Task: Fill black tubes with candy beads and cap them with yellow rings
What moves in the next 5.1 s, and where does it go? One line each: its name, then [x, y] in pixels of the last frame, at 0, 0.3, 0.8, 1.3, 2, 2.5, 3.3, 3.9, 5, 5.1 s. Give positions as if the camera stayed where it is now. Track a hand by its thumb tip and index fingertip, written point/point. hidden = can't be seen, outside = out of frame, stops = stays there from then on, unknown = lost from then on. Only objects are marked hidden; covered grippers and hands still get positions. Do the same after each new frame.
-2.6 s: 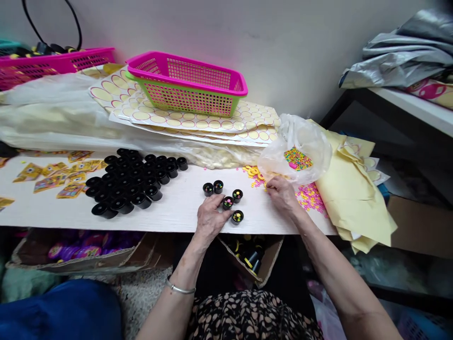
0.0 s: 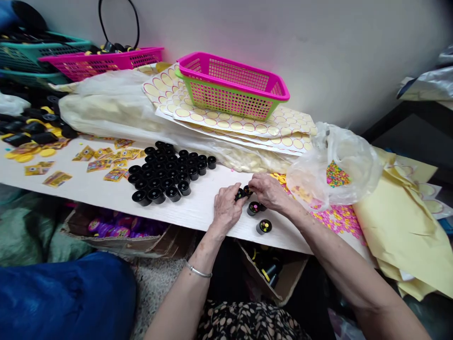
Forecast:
left hand: [246, 198]/[244, 184] [246, 199]/[246, 186] [247, 198]/[243, 182] [247, 200]/[243, 191] [247, 200]/[243, 191] [247, 200]/[242, 189] [246, 201]/[244, 200] [241, 201]/[243, 201] [248, 204]/[244, 198] [247, 202]/[243, 194]
right hand: [255, 188]/[251, 194] [255, 190]/[250, 194] [273, 178]/[270, 180] [284, 194]/[283, 201] [278, 191]/[276, 196] [277, 196]/[277, 200] [245, 192]/[246, 201] [241, 197]/[240, 200] [289, 177]/[282, 176] [291, 183]/[283, 178]

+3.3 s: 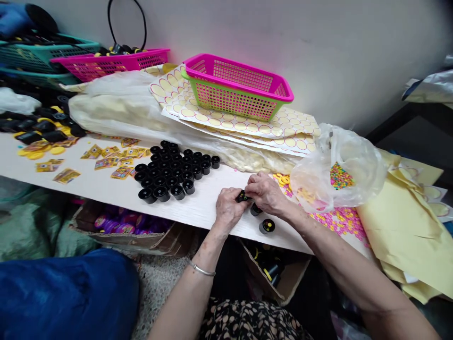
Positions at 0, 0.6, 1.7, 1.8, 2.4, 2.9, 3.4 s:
yellow ring cap with tab: hidden hidden hidden [283, 178] [286, 179] [295, 220] [294, 220]
left hand: [248, 201]/[246, 199] [243, 200]/[245, 200] [250, 203]/[246, 197] [249, 201]/[245, 193] [231, 204]/[231, 195] [272, 229]/[267, 219] [280, 232]/[274, 222]
right hand: [247, 191]/[248, 200] [243, 196]/[242, 199] [291, 177]/[283, 175] [293, 183]/[284, 178] [296, 175]/[292, 175] [302, 219]/[301, 224] [306, 216]/[305, 219]

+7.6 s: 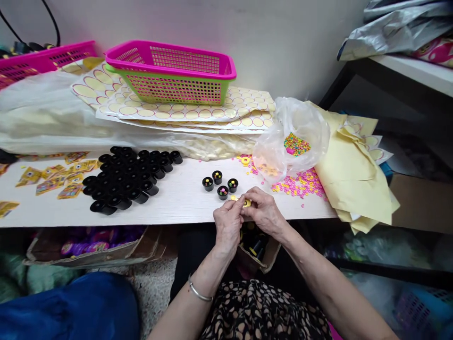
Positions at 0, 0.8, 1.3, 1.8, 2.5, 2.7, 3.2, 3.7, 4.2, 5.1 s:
black tube with yellow beads: [241, 209] [242, 215] [242, 211] [259, 232] [264, 246] [263, 244] [309, 236] [250, 243] hidden hidden
black tube with pink and mixed beads: [223, 192] [223, 192] [223, 192] [223, 192] [223, 192] [223, 192] [223, 192] [224, 191] [238, 202] [245, 200]
yellow ring cap with tab: [246, 203] [247, 206] [248, 207] [271, 231] [281, 248] [280, 247] [330, 243] [258, 244] hidden hidden
left hand: [245, 197]/[245, 205] [247, 197]/[245, 208] [259, 213]/[254, 203] [280, 249]/[278, 225] [287, 262]/[287, 252] [290, 270]/[288, 254] [248, 208]/[245, 200] [232, 196]/[223, 187] [242, 206]/[239, 195] [249, 204]/[246, 194]
right hand: [242, 207]/[239, 204] [246, 195]/[244, 201] [250, 201]/[250, 202] [276, 208]/[260, 223] [284, 267]/[270, 242] [287, 265]/[267, 240] [318, 244]/[314, 229] [251, 253]/[257, 245] [278, 206]/[273, 207] [285, 147]/[282, 146]

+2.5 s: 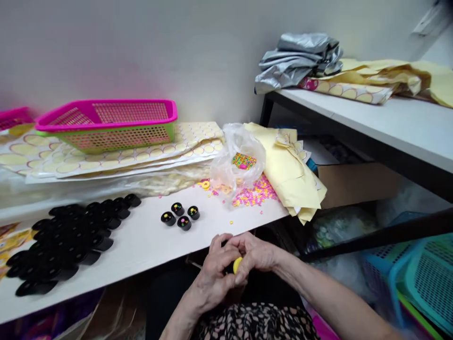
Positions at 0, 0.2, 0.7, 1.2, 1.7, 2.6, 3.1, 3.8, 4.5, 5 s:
black tube with yellow beads: [239, 268] [238, 266] [279, 241] [233, 269] hidden hidden hidden hidden hidden hidden
black tube with pink and mixed beads: [184, 223] [184, 223] [184, 223] [184, 225] [201, 232] [208, 227] [208, 228] [210, 228] [204, 233] [204, 235]
yellow ring cap with tab: [238, 265] [237, 265] [283, 244] [231, 268] hidden hidden hidden hidden hidden hidden
yellow ring cap with tab: [205, 184] [205, 184] [205, 184] [205, 184] [205, 184] [205, 184] [199, 187] [200, 183] [206, 227] [207, 226]
left hand: [247, 278]/[245, 268] [249, 286]/[246, 269] [206, 236]/[202, 228] [194, 228]/[183, 221] [205, 234]/[201, 224] [213, 230]/[209, 221] [214, 231]/[211, 224] [216, 233]/[212, 225] [209, 233]/[211, 236] [202, 224]/[203, 226]
right hand: [238, 285]/[227, 264] [239, 282]/[225, 262] [273, 249]/[272, 235] [225, 281]/[232, 270] [237, 223]/[234, 226] [237, 167]/[236, 167] [203, 185]/[203, 187] [200, 185]/[204, 184] [210, 230]/[211, 232] [207, 231]/[207, 233]

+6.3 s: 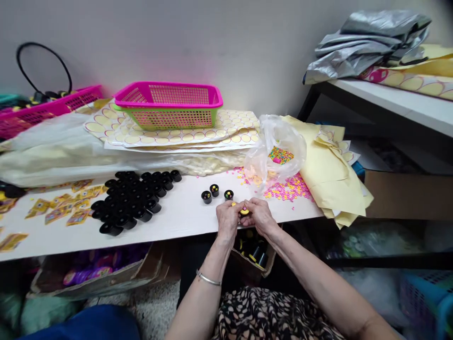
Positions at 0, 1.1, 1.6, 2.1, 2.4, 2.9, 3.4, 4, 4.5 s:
black tube with pink and mixed beads: [243, 215] [263, 246] [263, 269] [260, 263] [245, 254] hidden hidden hidden hidden
black tube with green and yellow beads: [207, 196] [207, 196] [207, 196] [207, 196] [207, 196] [229, 212] [238, 210] stops
yellow ring cap with tab: [244, 212] [262, 243] [262, 266] [259, 259] [244, 251] hidden hidden hidden hidden
yellow ring cap with tab: hidden hidden hidden hidden hidden hidden [250, 173] [250, 176] [252, 199]
left hand: [246, 200]/[242, 208] [272, 255]/[272, 244] [270, 278]/[269, 271] [261, 275]/[261, 253] [212, 206]/[200, 197] [233, 215]/[227, 206] [243, 214]/[238, 206] stops
right hand: [242, 202]/[246, 208] [265, 251]/[250, 240] [262, 279]/[248, 264] [253, 270]/[244, 250] [240, 258]/[241, 249] [262, 197]/[258, 201] [261, 181]/[257, 180] [258, 181]/[257, 182] [251, 203]/[252, 201]

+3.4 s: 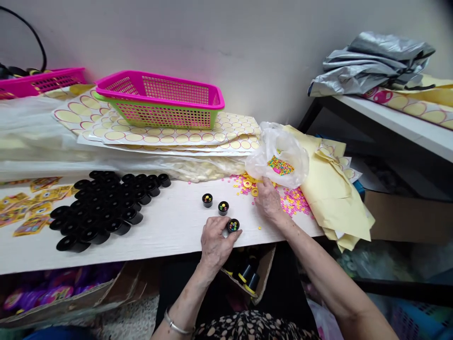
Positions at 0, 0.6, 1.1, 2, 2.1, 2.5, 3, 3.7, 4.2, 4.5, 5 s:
black tube with green and yellow beads: [233, 226] [234, 226] [233, 227] [231, 231] [233, 232] [237, 234] [240, 233] [236, 238] [237, 234] [236, 235] [235, 239]
yellow ring cap with tab: [248, 183] [248, 187] [249, 214] [237, 225] [240, 224] [239, 228] [241, 229] [236, 234] [237, 230] [236, 231] [235, 235]
left hand: [238, 231]/[233, 221] [240, 230]/[235, 221] [240, 233]/[234, 221] [233, 225]/[236, 221] [236, 222]/[240, 223] [239, 222]/[241, 224] [240, 221]/[242, 221] [236, 221]/[236, 229] [242, 239]/[236, 223] [243, 239]/[236, 226] [235, 225]/[236, 227]
right hand: [260, 193]/[254, 191] [257, 193]/[255, 194] [248, 218]/[248, 216] [234, 229]/[230, 213] [234, 229]/[231, 212] [244, 222]/[244, 231] [242, 217]/[238, 231] [238, 219]/[238, 232] [237, 222]/[233, 227] [235, 223]/[232, 227] [234, 224]/[232, 228]

